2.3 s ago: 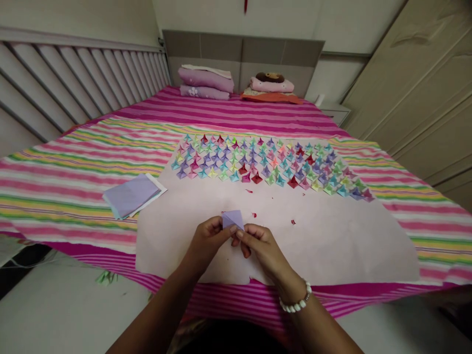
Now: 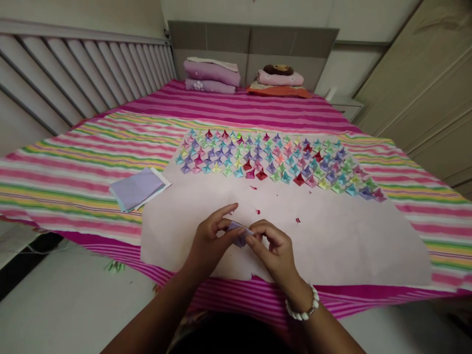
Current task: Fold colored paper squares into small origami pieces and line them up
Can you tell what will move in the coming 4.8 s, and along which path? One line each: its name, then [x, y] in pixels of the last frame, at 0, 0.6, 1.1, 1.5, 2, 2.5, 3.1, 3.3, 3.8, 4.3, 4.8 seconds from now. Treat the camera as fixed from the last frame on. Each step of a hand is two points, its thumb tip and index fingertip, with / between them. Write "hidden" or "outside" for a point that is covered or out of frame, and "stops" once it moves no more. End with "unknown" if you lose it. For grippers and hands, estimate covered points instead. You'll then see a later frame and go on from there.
left hand: [244, 228]/[236, 204] [246, 225]/[247, 231] [242, 223]/[241, 234] [242, 230]/[241, 232] [234, 226]/[225, 226] [241, 235]/[234, 233] [241, 239]/[249, 239] [239, 235]/[246, 240] [240, 235]/[243, 228] [240, 234]/[244, 231] [237, 228]/[239, 229]
right hand: [248, 236]/[248, 239] [235, 244]/[238, 244] [235, 239]/[236, 243] [238, 235]/[242, 240] [248, 235]/[249, 220] [250, 236]/[251, 229] [254, 238]/[253, 236] [255, 236]/[250, 235] [246, 234]/[250, 227] [245, 234]/[241, 228] [246, 231]/[246, 235]

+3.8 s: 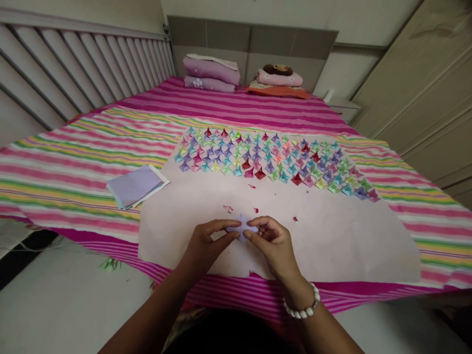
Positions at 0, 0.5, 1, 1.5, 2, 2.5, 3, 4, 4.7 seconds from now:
left hand: [239, 233]/[242, 225] [239, 231]/[243, 229] [236, 226]/[238, 227] [240, 229]/[236, 223] [237, 229]/[234, 226] [239, 227]/[238, 223] [242, 231]/[244, 217] [240, 228]/[239, 229] [241, 225]/[239, 213]
right hand: [244, 232]/[249, 225] [243, 232]/[240, 226] [245, 229]/[244, 232] [243, 226]/[246, 231] [246, 222]/[246, 231] [243, 229]/[245, 231] [244, 226]/[243, 224] [241, 226]/[238, 233] [239, 231]/[242, 245]

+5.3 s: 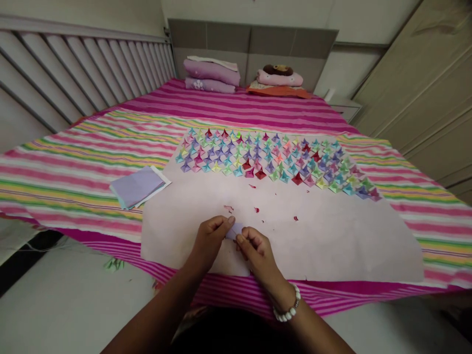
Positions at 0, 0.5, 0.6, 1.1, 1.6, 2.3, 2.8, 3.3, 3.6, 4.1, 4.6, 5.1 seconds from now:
purple origami piece: [235, 231] [238, 223] [239, 222] [242, 229] [243, 233] [240, 225] [241, 224] [239, 222] [241, 220] [241, 224] stops
left hand: [236, 218]/[229, 235] [237, 227]/[229, 224] [239, 228]/[231, 224] [242, 234]/[240, 230] [240, 229]/[243, 230] [244, 231]/[236, 217] [241, 226]/[233, 212] [237, 221]/[230, 215] [239, 228]/[244, 220] [239, 229]/[243, 223] [239, 226]/[241, 226] [241, 228]/[240, 233]
right hand: [237, 234]/[241, 246] [241, 229]/[239, 234] [244, 228]/[246, 219] [244, 233]/[247, 227] [245, 233]/[247, 231] [241, 231]/[242, 228] [240, 229]/[244, 228] [243, 224]/[244, 224] [243, 225]/[243, 227] [243, 228]/[244, 230] [241, 228]/[243, 222] [244, 227]/[247, 228]

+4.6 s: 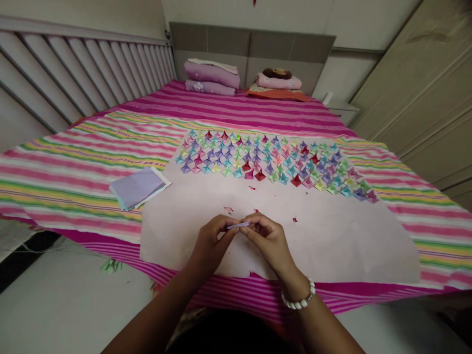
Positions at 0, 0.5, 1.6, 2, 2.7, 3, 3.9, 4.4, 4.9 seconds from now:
purple origami piece: [238, 225] [239, 228] [238, 213] [237, 208] stops
left hand: [239, 228]/[241, 227] [241, 229]/[240, 234] [233, 211]/[232, 211] [233, 208]/[236, 208] [231, 206]/[234, 207] stops
right hand: [241, 229]/[243, 223] [244, 228]/[247, 229] [243, 208]/[246, 211] [241, 200]/[241, 208] [238, 207]/[234, 207] [239, 207]/[236, 209] stops

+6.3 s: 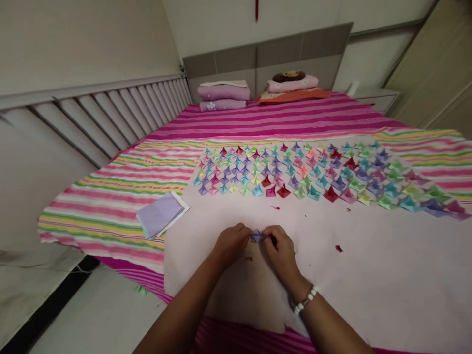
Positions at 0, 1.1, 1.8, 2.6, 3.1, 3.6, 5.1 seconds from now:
purple origami piece: [257, 235] [192, 191] [193, 192] [235, 222] [252, 236] [255, 238] [258, 236]
left hand: [245, 236]/[252, 237] [188, 194]/[190, 194] [192, 197]/[190, 191] [224, 227]/[230, 227] [240, 237]/[245, 241] [248, 242]/[254, 236] [250, 246]/[255, 238]
right hand: [269, 238]/[263, 237] [265, 236]/[260, 229] [265, 236]/[260, 229] [257, 235]/[259, 228] [259, 239]/[257, 237] stops

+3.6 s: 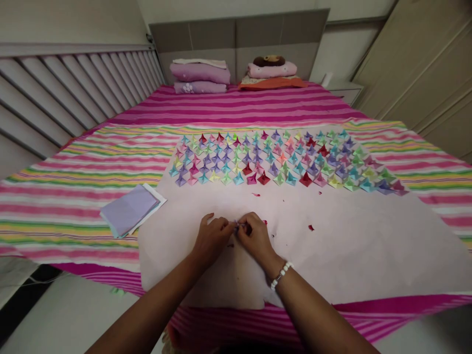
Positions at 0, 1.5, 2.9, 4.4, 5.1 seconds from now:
purple origami piece: [236, 226] [239, 224] [218, 211] [168, 182] [168, 182]
left hand: [229, 231]/[235, 225] [231, 235]/[236, 226] [209, 216]/[212, 216] [150, 214]/[139, 201] [144, 219]/[133, 205]

